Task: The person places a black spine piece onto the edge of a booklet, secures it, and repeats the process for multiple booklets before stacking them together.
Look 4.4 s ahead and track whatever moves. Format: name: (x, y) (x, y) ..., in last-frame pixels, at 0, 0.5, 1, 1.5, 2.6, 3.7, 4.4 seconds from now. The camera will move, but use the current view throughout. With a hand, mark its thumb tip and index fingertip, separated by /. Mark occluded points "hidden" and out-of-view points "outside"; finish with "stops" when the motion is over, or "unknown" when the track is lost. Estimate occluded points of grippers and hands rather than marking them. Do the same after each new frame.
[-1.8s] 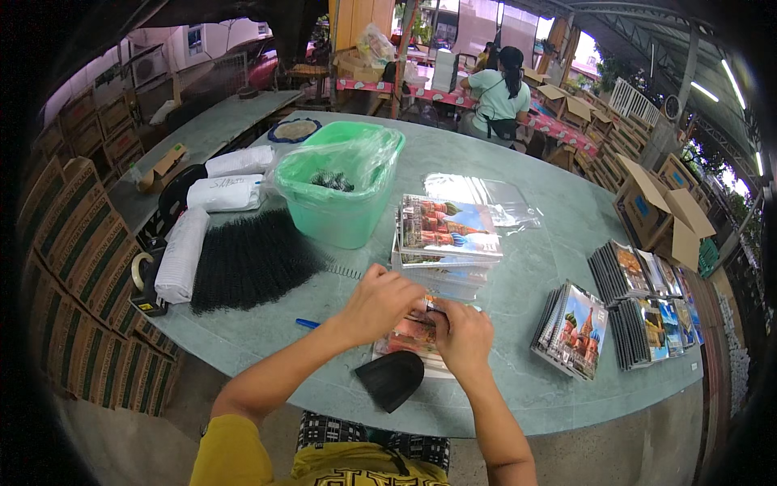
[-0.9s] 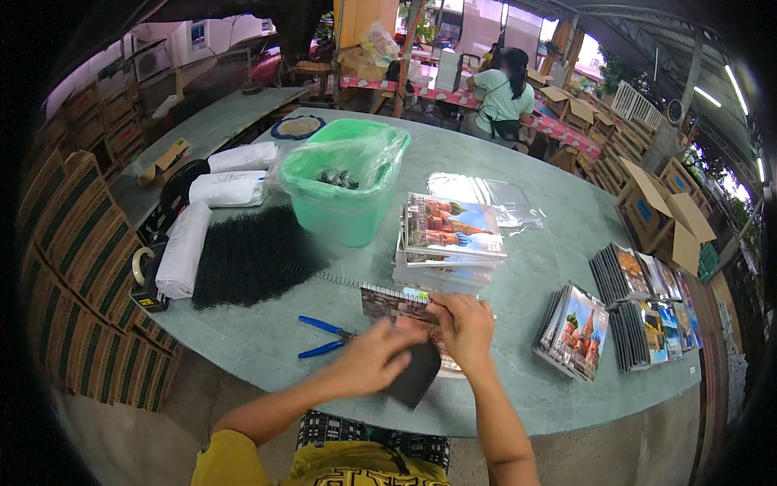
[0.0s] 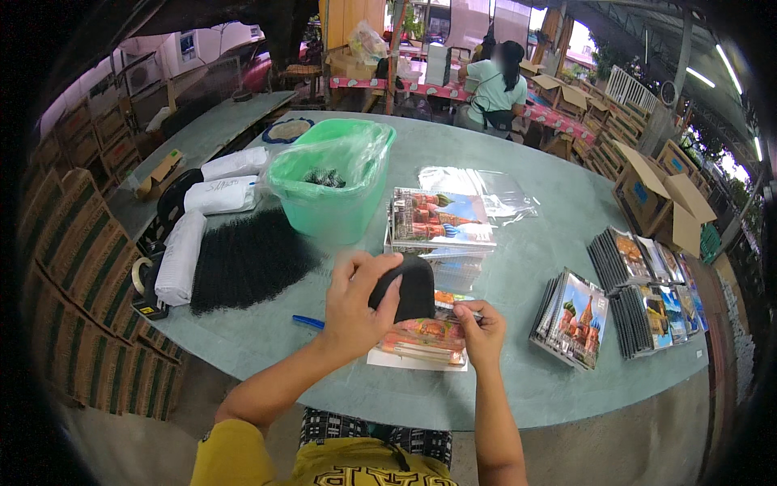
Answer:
black rubber pad: (409, 287) (395, 387) (423, 331) (439, 304) (412, 397) stops
blue-handled cutting pliers: (310, 322) (310, 322) (310, 322) (310, 322) (310, 322) (321, 334) (309, 325)
cathedral-cover booklet: (444, 316) (388, 306) (405, 310) (460, 322) (387, 306) (390, 299) (382, 307)
black spiral binding coil: (355, 284) (355, 284) (365, 279) (337, 277) (377, 291) (368, 263) (408, 291)
left hand: (395, 279)/(398, 256) (407, 368)/(419, 355) (415, 321)/(427, 305) (429, 301)/(435, 282) (471, 327)/(468, 314) (316, 347)/(325, 323) (340, 306)/(353, 319)
right hand: (456, 309)/(455, 309) (428, 308)/(432, 297) (458, 312)/(456, 309) (478, 310)/(459, 308) (458, 323)/(453, 316) (373, 281)/(369, 260) (362, 283)/(367, 269)

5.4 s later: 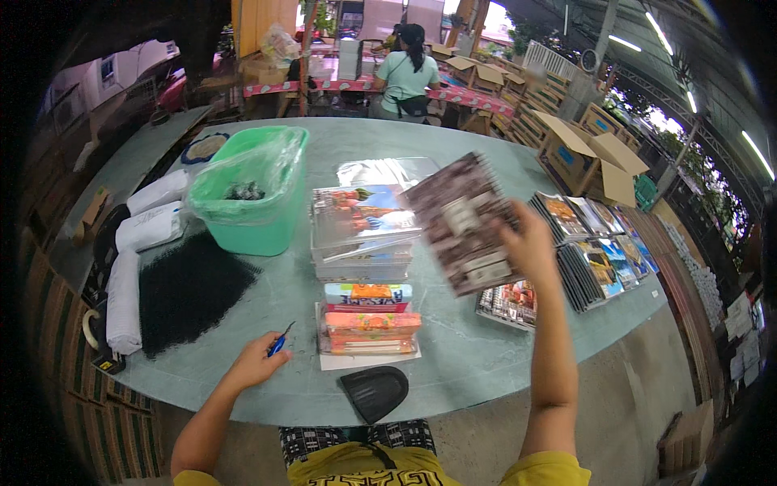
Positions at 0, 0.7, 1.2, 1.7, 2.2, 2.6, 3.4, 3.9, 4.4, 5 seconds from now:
blue-handled cutting pliers: (279, 341) (294, 328) (272, 331) (268, 329) (266, 331) (228, 340) stops
cathedral-cover booklet: (464, 224) (530, 290) (517, 275) (513, 285) stops
cathedral-cover booklet: hidden hidden hidden hidden hidden (316, 215) (372, 304) (376, 312) (384, 321) (371, 319)
cathedral-cover booklet: (363, 214) (363, 214) (363, 214) (368, 210) (371, 214) (369, 234) (364, 287) (370, 292) (386, 311) (345, 284)
black spiral binding coil: (498, 194) (499, 286) hidden hidden hidden hidden hidden hidden (184, 358) (220, 382)
left hand: (290, 355)/(282, 342) (294, 345)/(285, 325) (273, 346)/(262, 325) (282, 345)/(267, 324) (285, 344)/(269, 322) (281, 262)/(289, 246) (310, 290)/(319, 285) (159, 312)/(156, 320) (153, 291)/(154, 288) (236, 305)/(245, 305)
right hand: (498, 221)/(506, 204) (556, 301)/(562, 290) (502, 314)/(504, 291) (331, 254)/(320, 235) (348, 243)/(332, 228) (390, 202)/(388, 164) (431, 268)/(428, 276) (446, 277)/(444, 273) (344, 339)/(327, 318) (353, 332)/(331, 317)

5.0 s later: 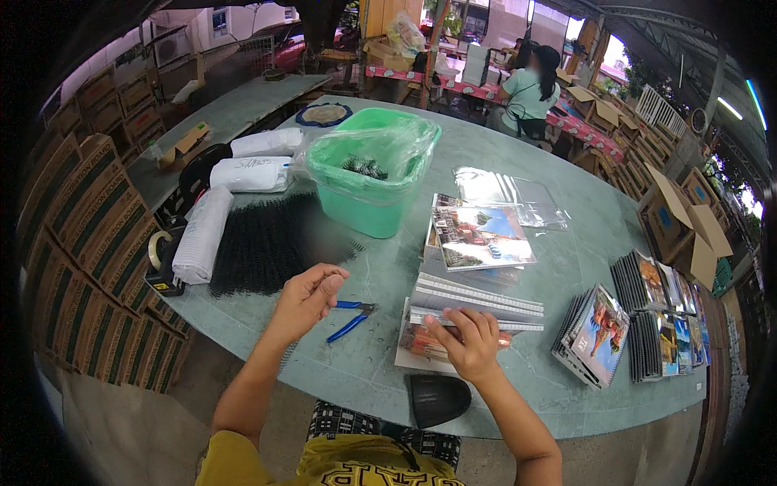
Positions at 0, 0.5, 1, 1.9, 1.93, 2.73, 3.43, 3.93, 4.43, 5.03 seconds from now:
blue-handled cutting pliers: (353, 316) (353, 316) (353, 316) (353, 316) (353, 316) (353, 316) (353, 316) (353, 316) (353, 316) (398, 304)
cathedral-cover booklet: (467, 329) (465, 322) (461, 323) (467, 313) (467, 312) (471, 314) stops
black spiral binding coil: (291, 345) (296, 345) (403, 291) hidden hidden (389, 355) (391, 286) (388, 282) (380, 276) (375, 276)
left hand: (338, 277)/(345, 278) (343, 279)/(349, 282) (421, 302)/(418, 294) (405, 305)/(403, 278) (407, 310)/(405, 282) (410, 284)/(415, 310) (391, 282)/(383, 280) (395, 286)/(391, 277) (379, 336)/(384, 312) (382, 324)/(386, 292)
right hand: (444, 337)/(431, 316) (444, 330)/(431, 308) (442, 328)/(433, 305) (429, 301)/(434, 285) (428, 299)/(434, 285) (429, 303)/(428, 289) (426, 293)/(433, 283) stops

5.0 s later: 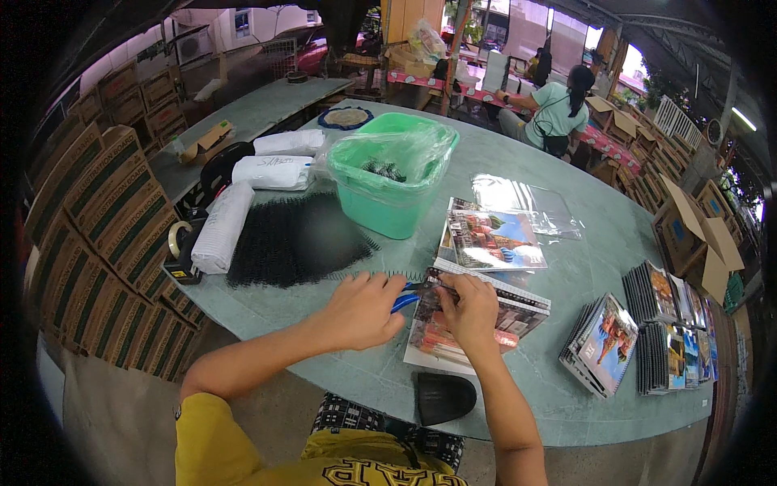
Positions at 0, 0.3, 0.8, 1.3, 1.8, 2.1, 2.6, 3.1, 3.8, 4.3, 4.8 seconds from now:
black rubber pad: (444, 396) (444, 396) (444, 396) (444, 396) (449, 403) (427, 297) (394, 263) (427, 318) (448, 323) (432, 364) (430, 371)
blue-handled cutting pliers: (408, 295) (422, 293) (408, 286) (408, 299) (388, 320) stops
cathedral-cover booklet: (483, 311) (485, 312) (485, 312) (487, 310) (486, 313) (470, 308) (461, 312) (460, 314) (471, 309) stops
black spiral binding coil: (388, 272) (397, 259) (400, 260) (399, 263) (394, 274) (345, 281) hidden hidden (417, 269) (448, 284) (448, 284)
left hand: (393, 319)/(398, 288) (398, 313)/(402, 276) (393, 307)/(394, 274) (398, 316)/(391, 296) (451, 395)/(461, 370) (409, 287)/(399, 265) (394, 275)/(398, 252) (413, 314)/(424, 293) (437, 323)/(449, 305) (432, 354)/(446, 334) (434, 358)/(446, 339)
right hand: (438, 292)/(445, 281) (437, 295)/(445, 282) (436, 290)/(447, 282) (439, 288)/(448, 278) (438, 289)/(448, 281) (482, 309)/(487, 305) (472, 306)/(476, 303) (472, 309)/(474, 301) (481, 312)/(477, 302) outside (617, 480)/outside

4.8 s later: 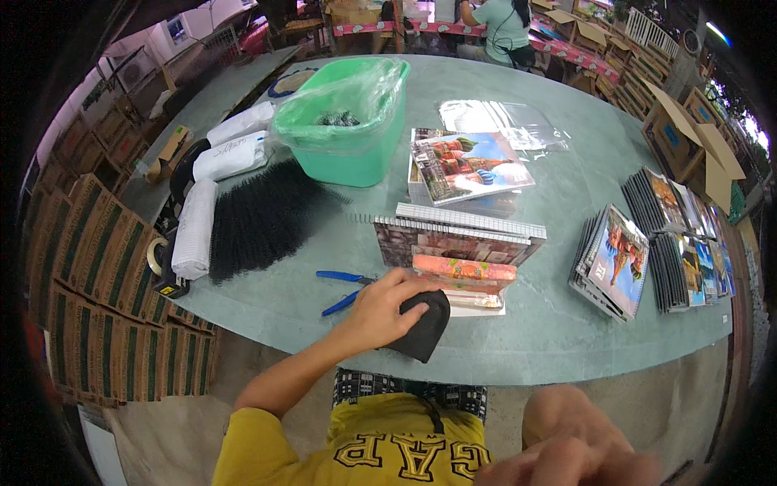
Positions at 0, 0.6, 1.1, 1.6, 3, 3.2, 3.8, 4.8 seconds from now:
black rubber pad: (421, 326) (419, 358) (434, 247) (451, 243) (446, 345) stops
blue-handled cutting pliers: (345, 289) (345, 289) (345, 289) (345, 289) (345, 289) (345, 289) (345, 289) (330, 255)
cathedral-cover booklet: (452, 245) (432, 263) (470, 253) (487, 251) (420, 253) (419, 251) (437, 260) (432, 250)
black spiral binding coil: (413, 224) (397, 263) (331, 237) (340, 230) (399, 243) (401, 239) (422, 244) (439, 228)
left hand: (425, 308)/(434, 285) (426, 341)/(438, 322) (421, 254)/(430, 230) (447, 254)/(459, 230) (502, 271)/(510, 254) (508, 271)/(509, 258) (407, 312)/(420, 286) (364, 265)/(367, 256)
right hand: outside (467, 278)/(467, 252) (493, 247)/(495, 244) (497, 249)/(499, 239) (492, 262)/(488, 250) (493, 261)/(489, 257) (488, 268)/(489, 242) (383, 230)/(380, 212)

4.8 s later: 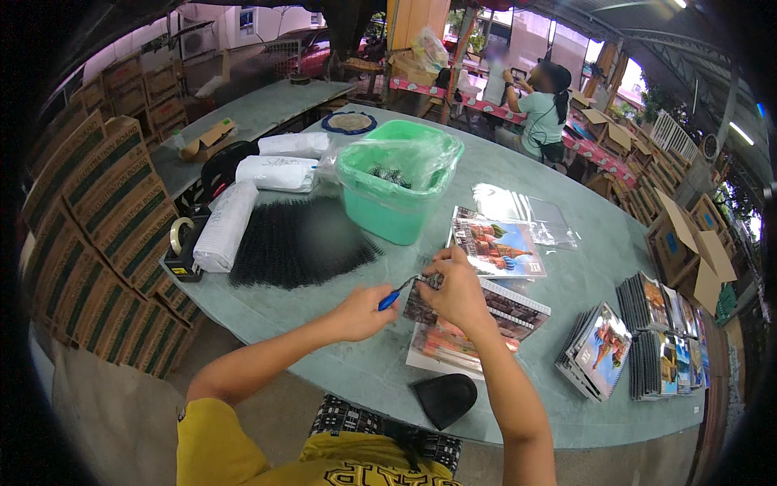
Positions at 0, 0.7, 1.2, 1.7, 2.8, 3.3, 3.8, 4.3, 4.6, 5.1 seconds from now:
blue-handled cutting pliers: (393, 295) (400, 253) (391, 256) (360, 308) (336, 308) stops
cathedral-cover booklet: (467, 312) (465, 324) (479, 300) (607, 344) stops
cathedral-cover booklet: (507, 299) (507, 299) (507, 299) (507, 299) (460, 316) (441, 323) (485, 328) (485, 309) stops
black spiral binding coil: (467, 296) (490, 327) hidden hidden hidden hidden hidden hidden hidden hidden
black spiral binding coil: hidden hidden hidden hidden hidden hidden (307, 331) (403, 293) (406, 298) (406, 305)
left hand: (396, 312)/(398, 305) (411, 262)/(404, 255) (382, 267)/(381, 241) (356, 316)/(346, 296) (276, 290)/(264, 285) (249, 262)/(248, 258) (311, 246)/(316, 253) (414, 301)/(412, 295) (422, 306)/(420, 295) (429, 314)/(422, 306)
right hand: (423, 287)/(424, 271) (421, 317)/(426, 301) (513, 313)/(521, 308) (590, 316)/(595, 319) (549, 310)/(532, 309) (485, 307)/(492, 283) (444, 342)/(436, 319) (449, 330)/(438, 308) (448, 330)/(439, 309) (443, 339)/(440, 318)

